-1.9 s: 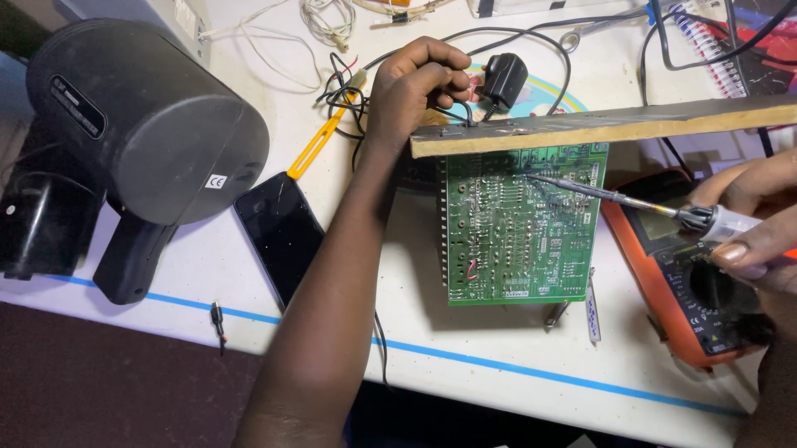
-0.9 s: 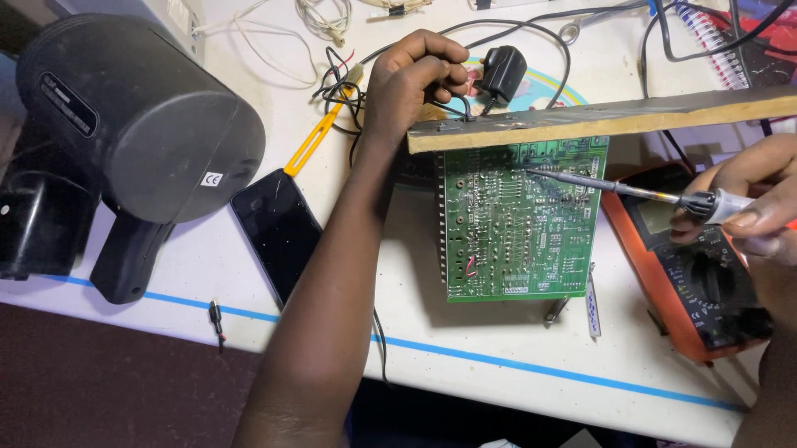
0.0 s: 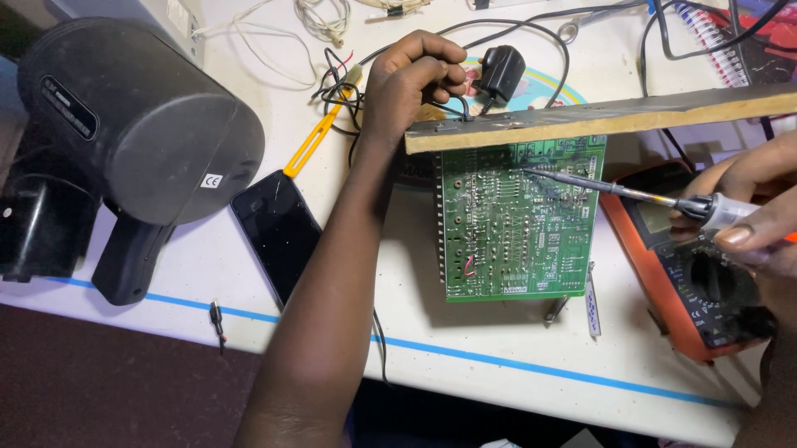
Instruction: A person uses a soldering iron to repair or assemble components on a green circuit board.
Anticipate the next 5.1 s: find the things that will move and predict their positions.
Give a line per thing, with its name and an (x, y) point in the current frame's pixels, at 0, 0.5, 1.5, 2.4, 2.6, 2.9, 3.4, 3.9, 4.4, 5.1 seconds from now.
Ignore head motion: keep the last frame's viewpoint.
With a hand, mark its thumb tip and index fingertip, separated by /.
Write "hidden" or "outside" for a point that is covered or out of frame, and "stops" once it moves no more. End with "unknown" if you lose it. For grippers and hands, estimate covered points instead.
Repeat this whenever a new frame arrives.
right hand: (756, 250)/(731, 242) (732, 260)/(721, 258) (731, 241)/(730, 204) (728, 216)/(736, 188) (730, 216)/(733, 187) (740, 222)/(746, 190) (729, 226)/(728, 189) (745, 228)/(736, 187) (732, 226)/(729, 194) (723, 234)/(735, 240)

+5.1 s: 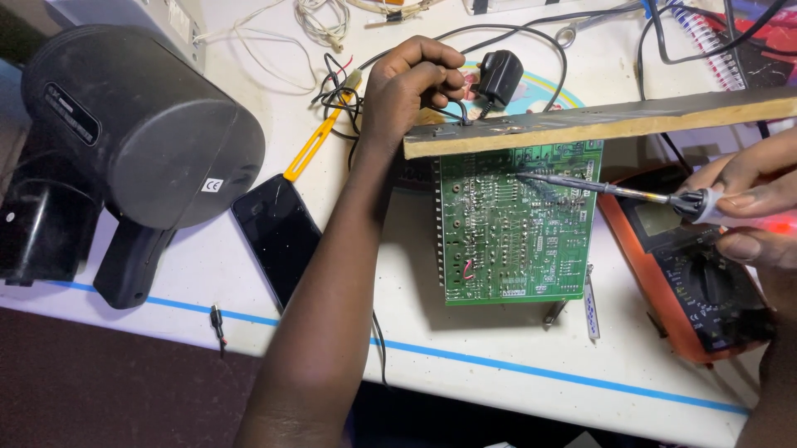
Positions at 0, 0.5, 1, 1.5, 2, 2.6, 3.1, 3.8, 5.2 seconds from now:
soldering iron with red and clear handle: (690, 203) (688, 206) (696, 205) (689, 205) (689, 211) (682, 211) (685, 204) (689, 216) (694, 223)
right hand: (720, 236)/(732, 242) (729, 232)/(736, 202) (747, 237)/(735, 197) (741, 234)/(728, 194) (728, 239)/(726, 207) (725, 237)/(726, 213) (728, 225)/(712, 205) (725, 246)/(724, 211) (728, 247)/(732, 214)

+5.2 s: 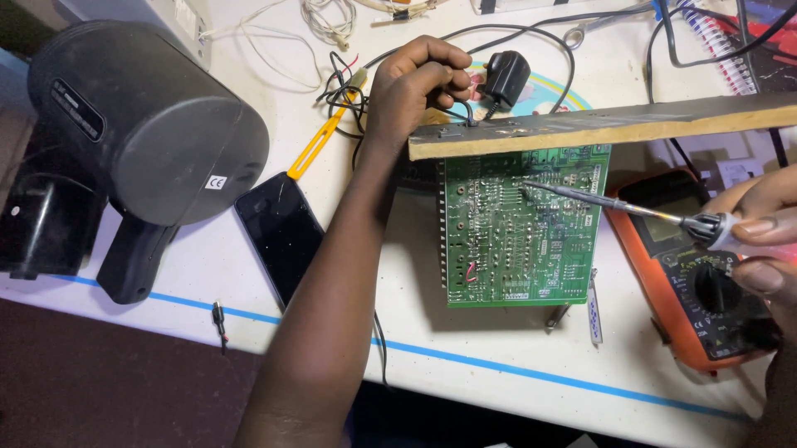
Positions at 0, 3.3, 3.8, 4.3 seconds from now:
soldering iron with red and clear handle: (705, 228) hidden outside (714, 206)

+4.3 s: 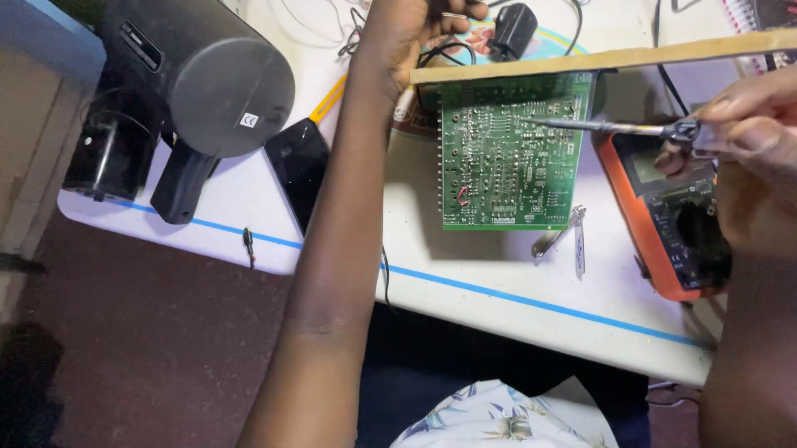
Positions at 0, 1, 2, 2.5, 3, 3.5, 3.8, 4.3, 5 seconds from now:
soldering iron with red and clear handle: (682, 132) (615, 141) stops
left hand: outside/(486, 2) (466, 33)/(487, 31) stops
right hand: (740, 131)/(717, 110) (658, 150)/(641, 144) (654, 157)/(639, 152) (665, 141)/(647, 129) (666, 153)/(648, 146) (661, 154)/(643, 144) (660, 153)/(640, 144) (666, 149)/(644, 139) (666, 148)/(644, 138)

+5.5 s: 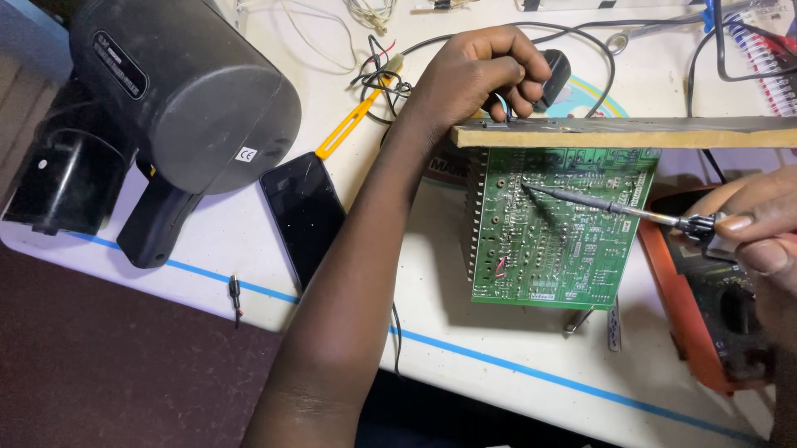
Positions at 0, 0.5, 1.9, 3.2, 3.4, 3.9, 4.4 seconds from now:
soldering iron with red and clear handle: (697, 227) (684, 226) (692, 240) (682, 252) (679, 264) (654, 303) (649, 306)
right hand: (758, 244)/(728, 227) (742, 246)/(711, 223) (751, 263)/(726, 248) (735, 284)/(711, 272) (711, 302)/(691, 296) (666, 331)/(650, 331) (650, 335)/(637, 338)

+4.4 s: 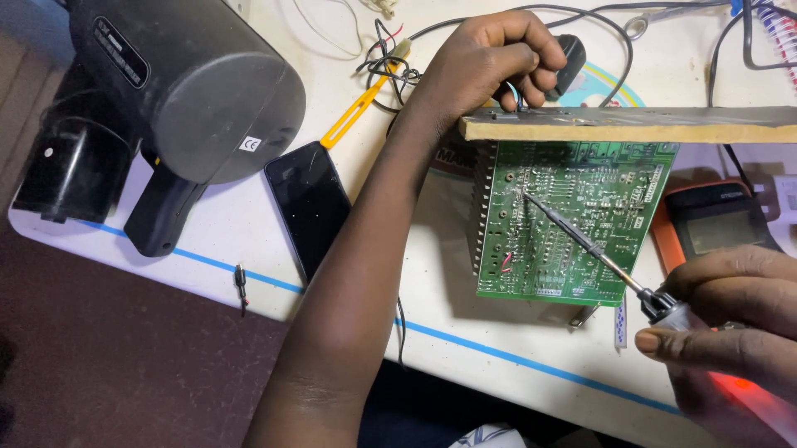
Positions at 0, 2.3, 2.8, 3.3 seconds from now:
soldering iron with red and clear handle: (659, 306) (704, 239) (699, 237) (706, 238)
right hand: (659, 335)/(645, 338) (740, 254)/(730, 258) (753, 251)/(728, 241) (732, 251)/(722, 264)

